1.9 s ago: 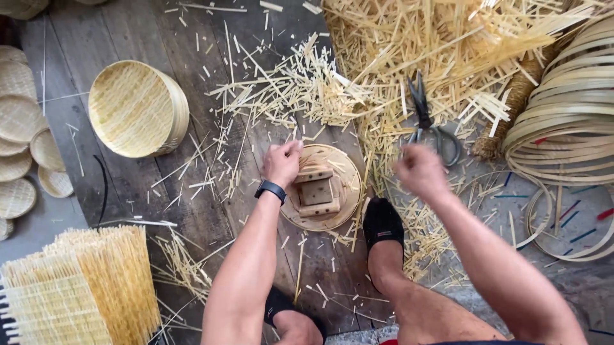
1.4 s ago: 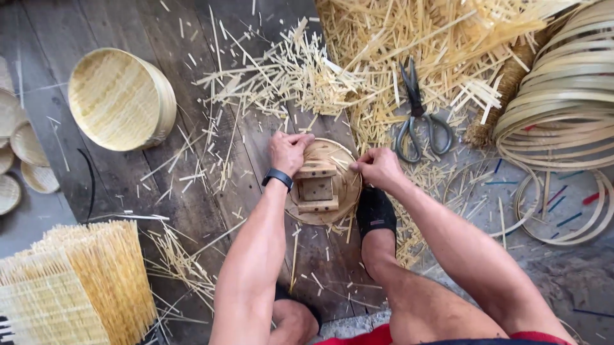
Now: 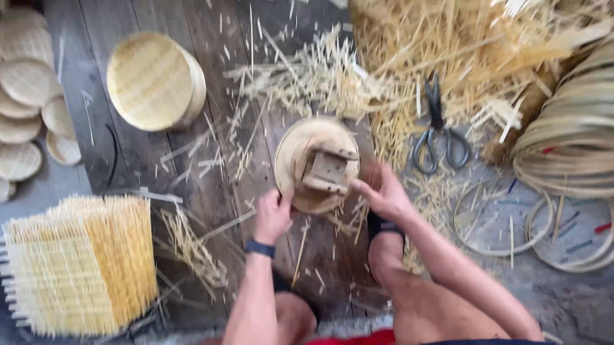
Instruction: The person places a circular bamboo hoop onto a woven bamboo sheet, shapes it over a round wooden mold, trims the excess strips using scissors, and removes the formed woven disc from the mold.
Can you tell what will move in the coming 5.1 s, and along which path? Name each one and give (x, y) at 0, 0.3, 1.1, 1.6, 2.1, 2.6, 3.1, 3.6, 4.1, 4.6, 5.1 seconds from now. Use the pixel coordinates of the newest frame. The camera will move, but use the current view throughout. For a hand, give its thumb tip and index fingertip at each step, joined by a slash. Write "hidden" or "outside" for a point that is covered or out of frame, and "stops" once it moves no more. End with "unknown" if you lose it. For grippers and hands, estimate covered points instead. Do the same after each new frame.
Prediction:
round wooden mold with block handle: (319, 166) (335, 161) (412, 161) (329, 173) (315, 173) (326, 164) (314, 161) stops
round woven bamboo disc with rim: (317, 165) (322, 152) (306, 161) (138, 72) (149, 84) (153, 77) (153, 77) (157, 79) (164, 79) (165, 76) (158, 53)
left hand: (285, 188)/(285, 183) (294, 164)/(295, 147) (348, 180)/(340, 163) (162, 135)/(165, 122) (170, 134)/(171, 121) (202, 176)/(195, 153) (101, 116)/(107, 121) (121, 106)/(129, 99) (126, 105)/(138, 102) (119, 100)/(144, 101) (97, 136)/(66, 130)
right hand: (354, 184)/(374, 163) (330, 195)/(362, 150) (452, 178)/(427, 162) (371, 173)/(353, 172) (382, 168)/(355, 170) (363, 183)/(353, 178) (291, 117)/(301, 109) (191, 52)/(193, 48) (193, 53)/(199, 56) (198, 49)/(203, 57) (280, 130)/(292, 126)

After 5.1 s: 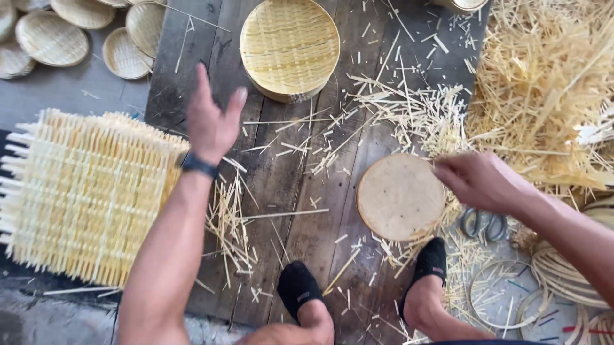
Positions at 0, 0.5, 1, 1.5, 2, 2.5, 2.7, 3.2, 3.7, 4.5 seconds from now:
woven bamboo sheet: (82, 199) (85, 194) (65, 207) (423, 211) (399, 191) (433, 184) (426, 188) (443, 207) (443, 219) (443, 219)
thin circular bamboo hoop: (508, 295) (508, 295) (508, 295) (508, 295) (508, 295) (508, 295) (508, 295) (496, 299) outside (561, 291)
left hand: (242, 94)/(197, 69) (161, 231)/(127, 209) (67, 323)/(73, 300) (415, 272)/(429, 251) (354, 193)/(347, 186) (414, 239)/(437, 208) (409, 246)/(432, 211) (437, 248)/(451, 207) outside/(612, 314) (523, 236)/(531, 255)
right hand: (438, 171)/(436, 170) (455, 284)/(445, 283) (459, 285)/(446, 283) (465, 226)/(453, 219) (446, 212)/(446, 208) (465, 214)/(471, 206) (496, 255)/(499, 251) (534, 331)/(536, 332) outside outside

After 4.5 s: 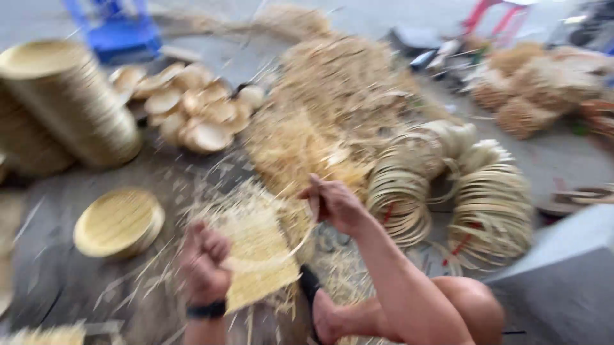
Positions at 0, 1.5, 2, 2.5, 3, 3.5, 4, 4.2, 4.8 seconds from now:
woven bamboo sheet: (251, 254) (251, 254) (251, 254) (251, 254) (251, 254) (256, 240) (252, 237) (249, 236) (257, 248)
thin circular bamboo hoop: (264, 233) (263, 262) (262, 263) (263, 261) (266, 268) (266, 256) (263, 253) (260, 254) (266, 264)
left hand: (195, 220)/(210, 225) (226, 273)/(221, 267) (229, 285)/(222, 282) (230, 282)/(225, 280) (231, 284)/(229, 286) (245, 230)/(248, 227) (239, 227)/(243, 228) (240, 221)/(242, 224) (247, 225)/(241, 235)
right hand: (314, 174)/(303, 194) (294, 245)/(295, 237) (287, 241)/(287, 233) (287, 237)/(289, 233) (290, 243)/(293, 239) (258, 296)/(247, 273) (256, 228)/(252, 218) (255, 217)/(252, 218) (261, 214)/(270, 224)

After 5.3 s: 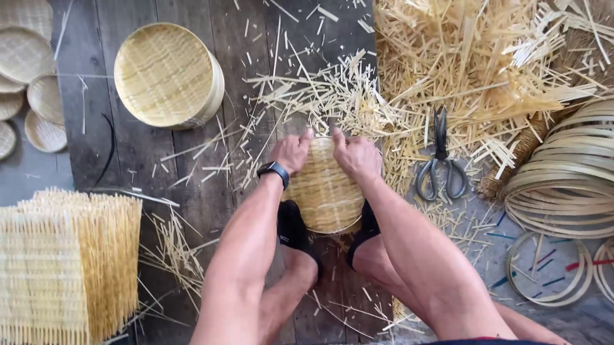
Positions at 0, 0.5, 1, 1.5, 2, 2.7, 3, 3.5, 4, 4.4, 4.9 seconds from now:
large dark metal scissors: (440, 157) (440, 157) (440, 157) (455, 164) (439, 208) (385, 220) (415, 219) (399, 194) (399, 184) (405, 175) (410, 182)
round wooden mold with block handle: hidden (328, 208) (333, 203) (340, 207) (339, 199) (339, 212) (335, 202) (345, 201) (342, 200) (355, 198) (356, 200)
woven bamboo sheet: (328, 184) (329, 206) (332, 208) (342, 205) (342, 198) (340, 217) (338, 203) (346, 204) (344, 202) (356, 199) (358, 200)
thin circular bamboo hoop: (328, 185) (325, 206) (333, 206) (340, 207) (339, 199) (339, 212) (335, 202) (345, 201) (342, 200) (355, 198) (356, 200)
left hand: (309, 130)/(302, 156) (333, 200)/(310, 186) (335, 231)/(342, 216) (343, 234)/(317, 208) (352, 228)/(353, 199) (346, 234)/(348, 191) (361, 211)/(336, 174) (363, 216)/(354, 174) (352, 225)/(363, 177) (363, 220)/(358, 173) (345, 224)/(357, 173)
right hand: (336, 131)/(344, 147) (517, 158)/(526, 157) (441, 239)/(439, 235) (442, 196)/(467, 184) (425, 218)/(439, 221) (377, 231)/(387, 236) (408, 230)/(430, 223) (403, 204)/(424, 195) (406, 192)/(420, 188) (421, 184)/(431, 175) (423, 190)/(434, 183)

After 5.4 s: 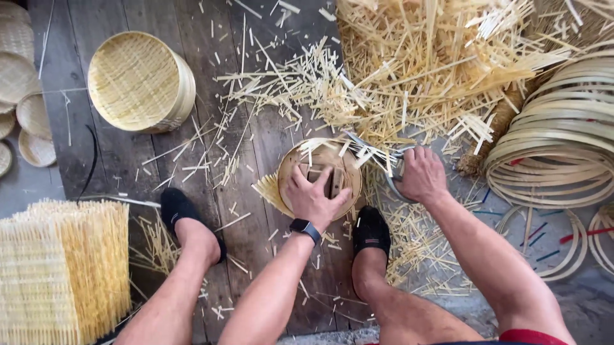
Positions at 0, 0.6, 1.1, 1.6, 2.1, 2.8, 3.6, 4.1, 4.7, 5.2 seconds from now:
large dark metal scissors: (384, 158) (382, 164) (385, 169) (385, 168) (382, 160) (386, 167) (390, 161) (423, 147) stops
round wooden mold with block handle: (319, 179) (328, 182) (326, 186) (322, 184) (326, 184) (323, 186) (320, 193) (327, 191) (327, 191) (326, 199)
woven bamboo sheet: (318, 179) (327, 182) (324, 186) (321, 183) (327, 181) (324, 187) (320, 192) (327, 194) (327, 188) (327, 198)
thin circular bamboo hoop: (319, 179) (328, 182) (326, 186) (322, 184) (327, 184) (324, 187) (320, 192) (327, 194) (327, 188) (327, 198)
left hand: (348, 191)/(329, 164) (344, 206)/(343, 180) (336, 215)/(341, 186) (348, 203)/(319, 157) (335, 208)/(334, 157) (347, 206)/(334, 160) (333, 222)/(347, 187) (329, 153)/(325, 152) (297, 153)/(294, 149) (289, 191)/(283, 189)
right hand: (389, 172)/(413, 156) (396, 181)/(405, 162) (399, 178)/(410, 164) (400, 173)/(410, 166) (387, 175)/(408, 161) (397, 175)/(411, 166) (397, 171)/(409, 166) (365, 185)/(367, 182) stops

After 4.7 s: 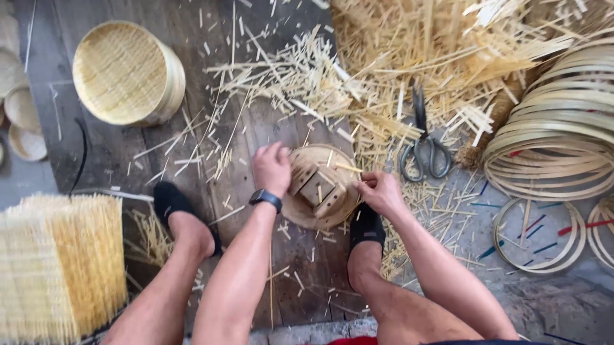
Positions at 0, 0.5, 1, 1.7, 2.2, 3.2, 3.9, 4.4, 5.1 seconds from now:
round wooden mold with block handle: (319, 187) (318, 198) (308, 175) (320, 180) (390, 180) (319, 196) (312, 200) (311, 186) (305, 175)
woven bamboo sheet: (319, 187) (319, 197) (309, 174) (307, 173) (281, 184) (90, 90) (103, 87) stops
thin circular bamboo hoop: (319, 187) (319, 197) (309, 174) (307, 173) (281, 184) (90, 90) (103, 87) stops
woven bamboo sheet: (29, 278) (29, 278) (29, 278) (29, 278) (29, 278) (29, 278) (29, 278) (29, 278) outside
left hand: (287, 152)/(284, 148) (281, 191)/(275, 189) (291, 200)/(293, 197) (285, 176)/(285, 160) (238, 163)/(238, 167) (122, 134)/(127, 123) (134, 136)/(141, 123) (90, 208)/(56, 179) outside
right hand: (358, 184)/(364, 181) (357, 185)/(360, 183) (341, 191)/(339, 195) (321, 195)/(345, 172) (416, 196)/(400, 181) (371, 191)/(344, 192) (347, 212)/(346, 197) (344, 213)/(333, 204) (352, 211)/(343, 204)

